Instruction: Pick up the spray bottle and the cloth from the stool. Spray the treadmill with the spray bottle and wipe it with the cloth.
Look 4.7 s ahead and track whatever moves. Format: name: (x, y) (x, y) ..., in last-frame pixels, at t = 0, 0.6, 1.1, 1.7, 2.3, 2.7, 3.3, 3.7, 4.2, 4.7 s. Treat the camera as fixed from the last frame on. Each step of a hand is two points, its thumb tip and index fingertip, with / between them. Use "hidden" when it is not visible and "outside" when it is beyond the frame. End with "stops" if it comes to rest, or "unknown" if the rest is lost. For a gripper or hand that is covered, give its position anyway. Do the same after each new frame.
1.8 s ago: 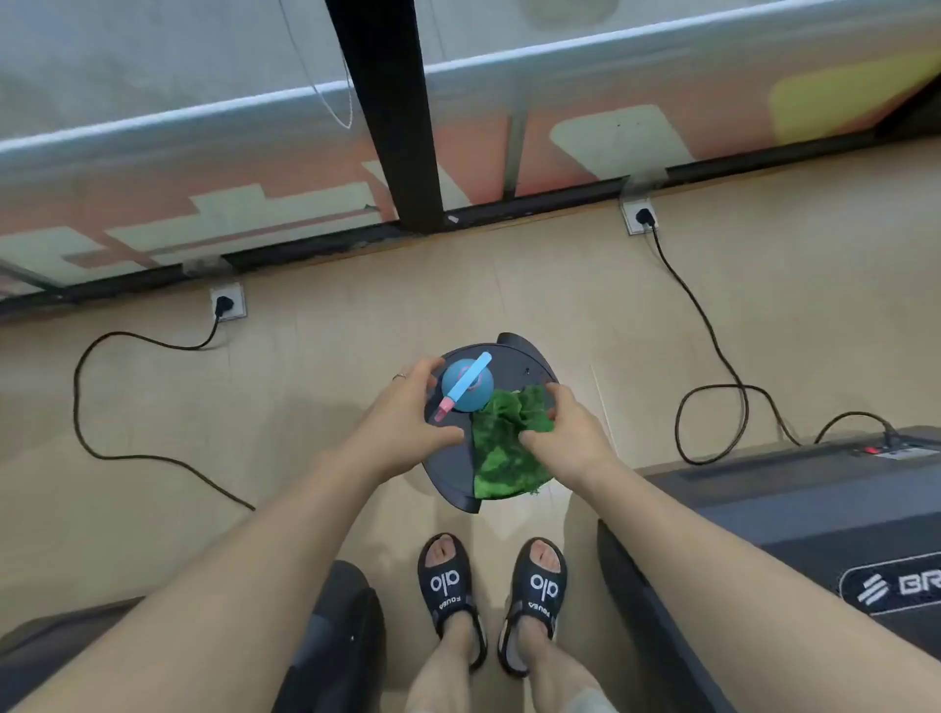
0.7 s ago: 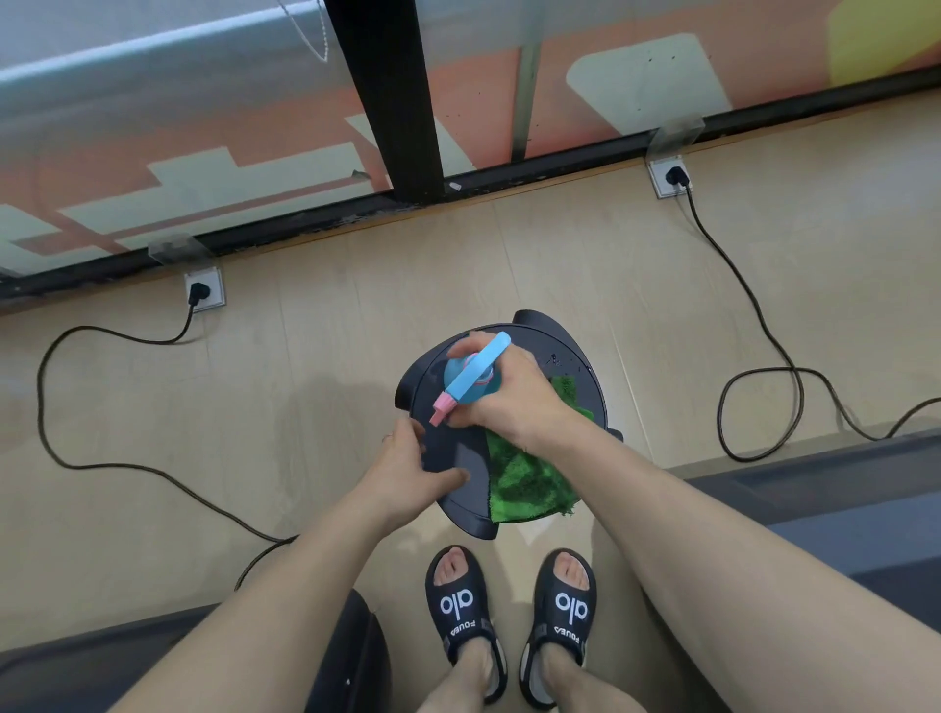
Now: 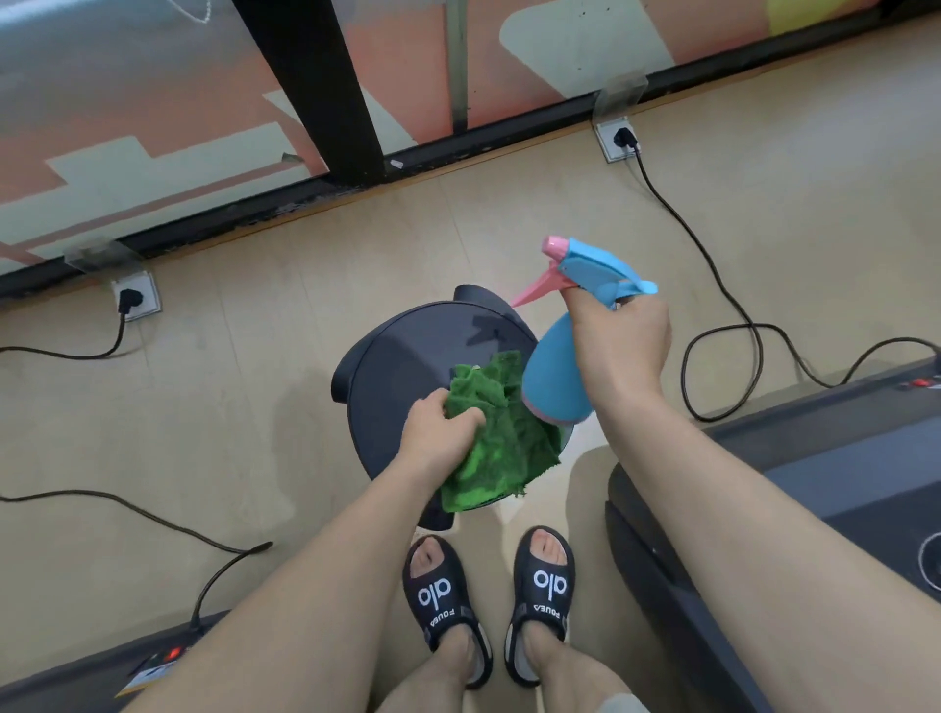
blue spray bottle with pink nozzle: (573, 341) (913, 572) hidden hidden hidden hidden hidden hidden hidden outside
green cloth: (497, 434) outside hidden hidden hidden hidden hidden hidden hidden outside
left hand: (479, 415)/(475, 410) (777, 395)/(806, 371) unknown
right hand: (566, 284)/(583, 316) (886, 376)/(894, 365) unknown

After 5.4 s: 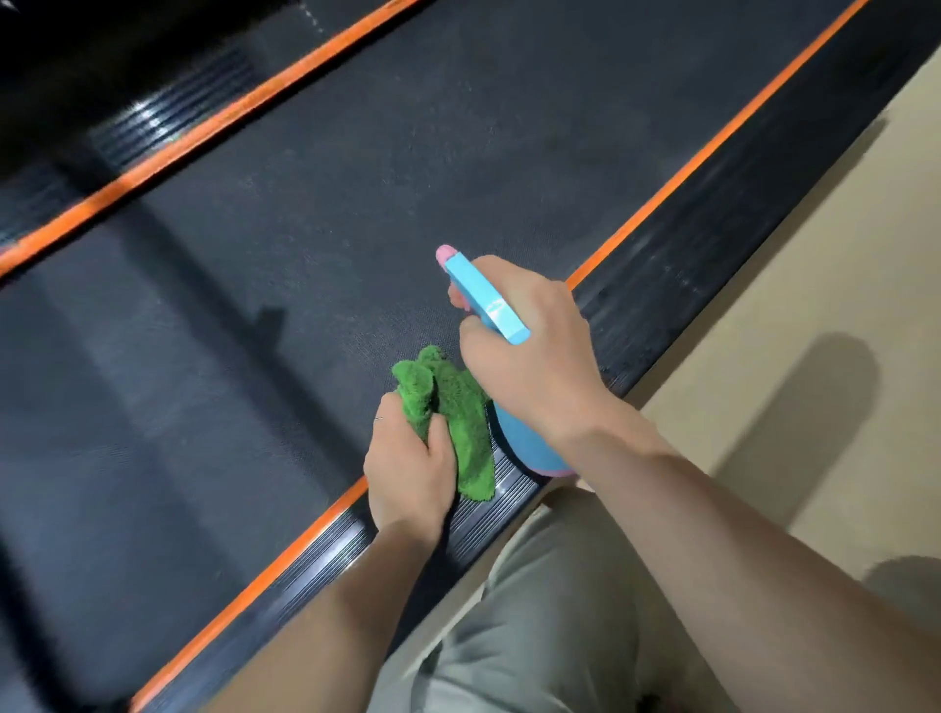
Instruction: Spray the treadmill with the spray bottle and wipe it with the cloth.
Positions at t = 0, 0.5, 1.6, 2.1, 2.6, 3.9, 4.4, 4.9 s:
blue spray bottle with pink nozzle: (516, 378) (494, 369) (420, 520) (330, 599) (337, 582) (279, 537) (276, 543) (288, 533)
green cloth: (450, 418) (436, 422) outside outside outside (169, 533) (225, 535) (227, 527)
left hand: (429, 416)/(423, 419) (402, 417)/(405, 420) outside outside outside (184, 533)/(157, 519) (267, 520)/(246, 522) (305, 496)/(298, 498)
right hand: (484, 323)/(472, 304) (442, 331)/(428, 323) (333, 486)/(341, 479) (235, 603)/(235, 601) (233, 578)/(241, 571) (250, 504)/(212, 455) (252, 515)/(231, 461) (269, 504)/(233, 442)

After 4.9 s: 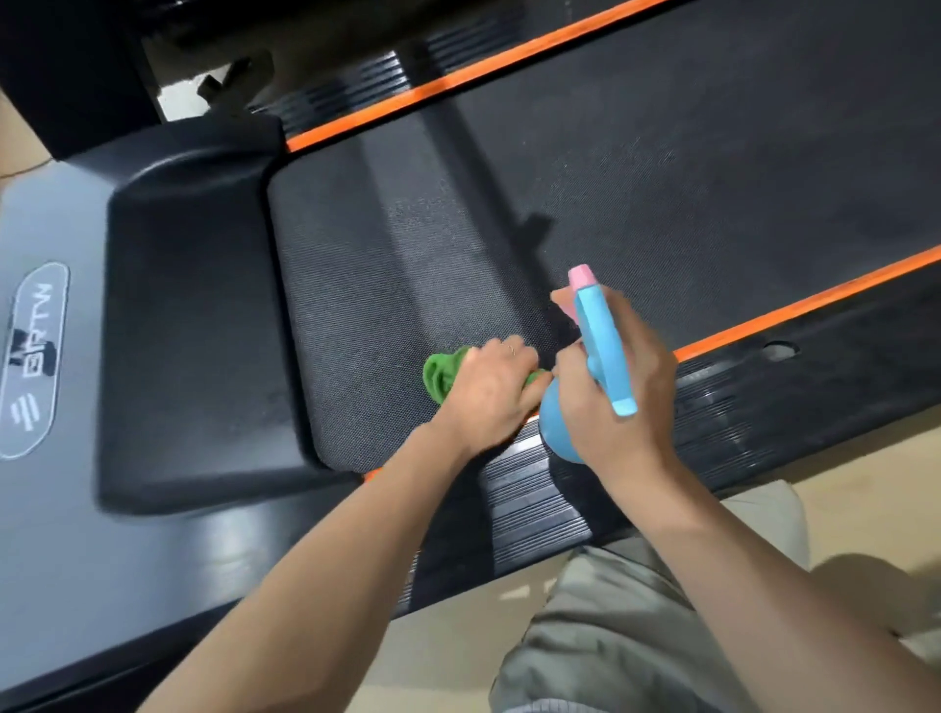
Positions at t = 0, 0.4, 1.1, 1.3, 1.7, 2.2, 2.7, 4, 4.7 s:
blue spray bottle with pink nozzle: (585, 379) (589, 378) (591, 380) (591, 376) (631, 371) (669, 372) (680, 374) (672, 399) (811, 380)
green cloth: (468, 378) (465, 395) (507, 382) (398, 422) (520, 377) (569, 365) (543, 377) (394, 361) (430, 366)
left hand: (548, 377)/(524, 381) (485, 414)/(466, 394) (526, 392)/(499, 383) (408, 436)/(386, 435) (535, 389)/(509, 382) (588, 370)/(564, 366) (567, 381)/(543, 379) (375, 356)/(389, 373) (419, 358)/(422, 379)
right hand: (582, 347)/(568, 284) (587, 345)/(572, 291) (590, 349)/(575, 295) (590, 344)/(572, 291) (633, 337)/(624, 272) (674, 334)/(662, 278) (685, 343)/(668, 284) (568, 394)/(580, 389) (679, 360)/(682, 358)

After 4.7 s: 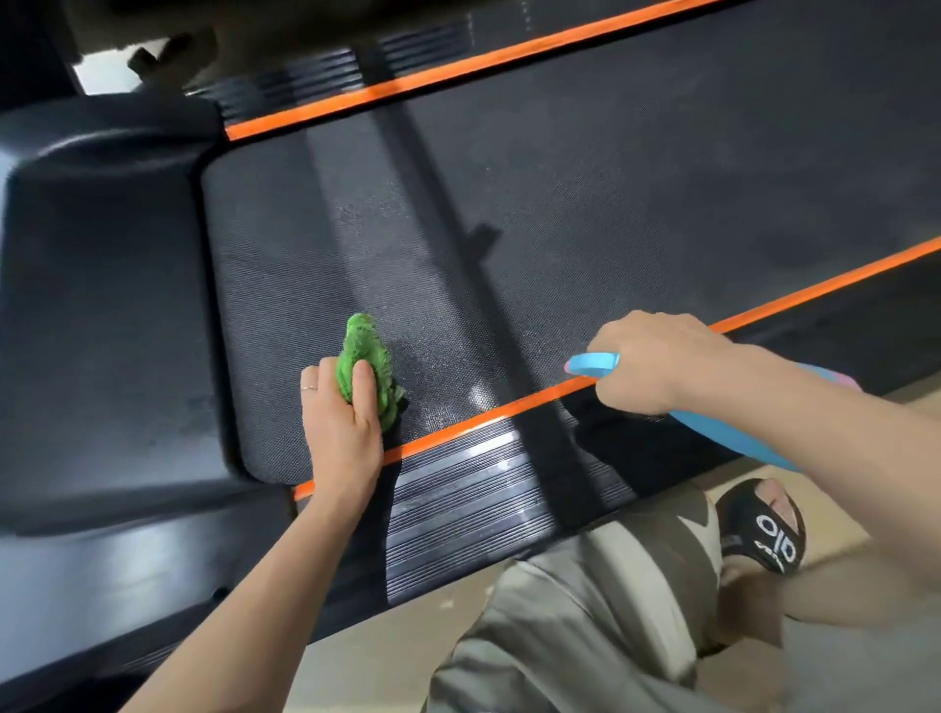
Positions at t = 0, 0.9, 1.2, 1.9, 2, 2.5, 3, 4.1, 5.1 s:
blue spray bottle with pink nozzle: (720, 397) (639, 350) (636, 345) (618, 352) (626, 349) (648, 351) (629, 355) (644, 356) (621, 358)
green cloth: (369, 375) (502, 383) (482, 395) (419, 412) (463, 396) (430, 404) (488, 383) (549, 344) (434, 388)
left hand: (357, 366)/(359, 388) (506, 395)/(483, 392) (514, 389)/(485, 397) (431, 409)/(410, 422) (489, 390)/(469, 403) (442, 403)/(416, 419) (497, 385)/(470, 397) (562, 342)/(536, 350) (441, 370)/(413, 395)
right hand: (609, 375)/(611, 374) (611, 294)/(594, 281) (609, 291)/(591, 276) (580, 293)/(570, 282) (593, 293)/(578, 280) (610, 289)/(594, 280) (594, 301)/(582, 288) (615, 298)/(597, 284) (583, 299)/(576, 292)

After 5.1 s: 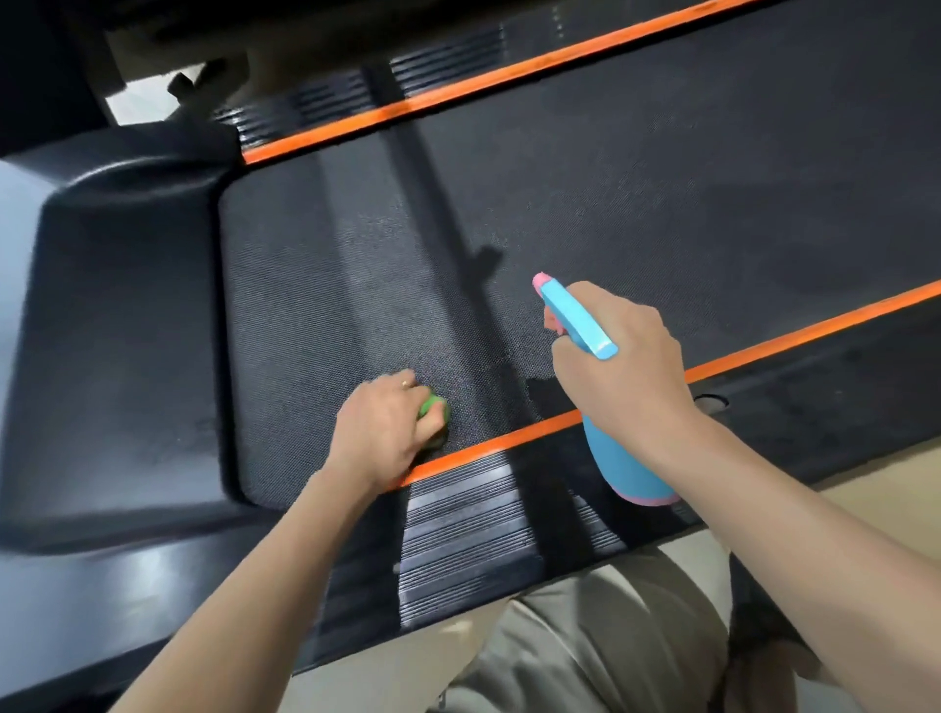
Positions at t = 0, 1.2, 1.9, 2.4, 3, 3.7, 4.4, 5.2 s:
blue spray bottle with pink nozzle: (613, 400) (614, 401) (600, 411) (562, 419) (525, 406) (453, 403) (502, 373) (514, 353)
green cloth: (428, 416) (428, 420) (436, 386) (307, 455) (337, 469) (356, 470) (358, 463) (356, 459)
left hand: (434, 399)/(407, 422) (426, 400)/(403, 427) (438, 366)/(416, 392) (285, 445)/(299, 481) (320, 460)/(321, 493) (343, 462)/(335, 496) (345, 453)/(339, 487) (344, 448)/(334, 486)
right hand: (573, 336)/(567, 327) (569, 343)/(560, 333) (557, 352)/(542, 343) (485, 400)/(485, 394) (438, 393)/(448, 389) (367, 401)/(377, 396) (445, 333)/(445, 323) (501, 330)/(468, 294)

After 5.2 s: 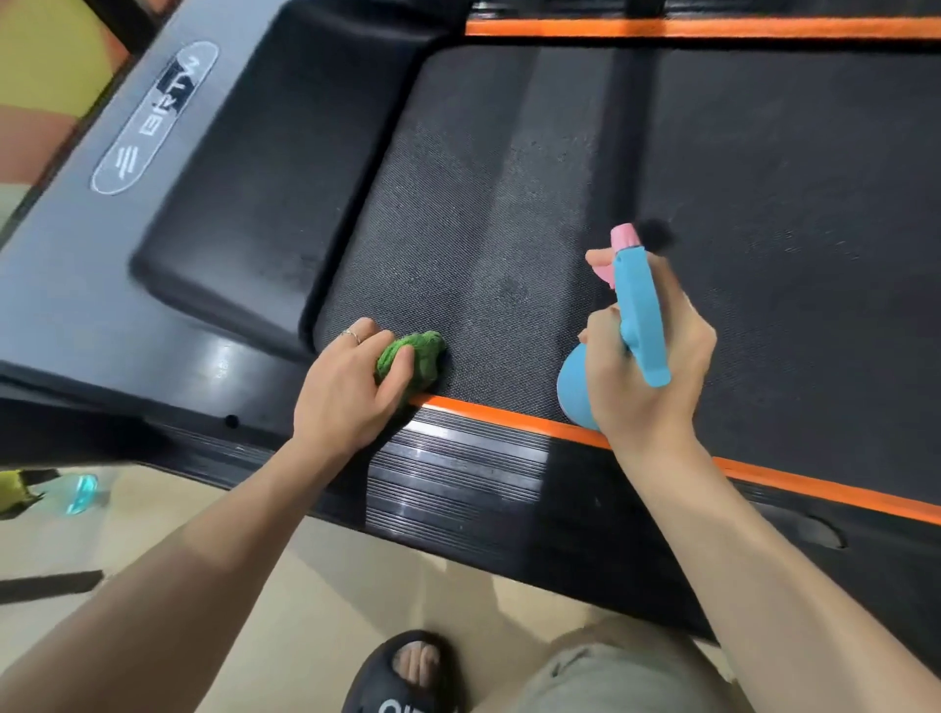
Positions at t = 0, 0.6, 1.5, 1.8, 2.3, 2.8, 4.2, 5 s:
blue spray bottle with pink nozzle: (617, 345) (614, 348) (550, 337) (551, 334) (550, 336) (555, 336) (708, 356) (935, 403)
green cloth: (410, 362) (411, 359) (415, 301) (448, 296) (379, 304) (370, 318) (599, 333) (626, 394)
left hand: (405, 345)/(380, 373) (404, 345)/(384, 370) (408, 276)/(384, 296) (447, 291)/(425, 301) (375, 295)/(351, 302) (357, 301)/(334, 308) (601, 311)/(572, 321) (628, 379)/(588, 395)
right hand: (617, 313)/(604, 257) (624, 316)/(606, 272) (551, 297)/(539, 241) (550, 302)/(543, 248) (550, 299)/(544, 237) (554, 300)/(546, 238) (720, 319)/(715, 262) (924, 347)/(893, 283)

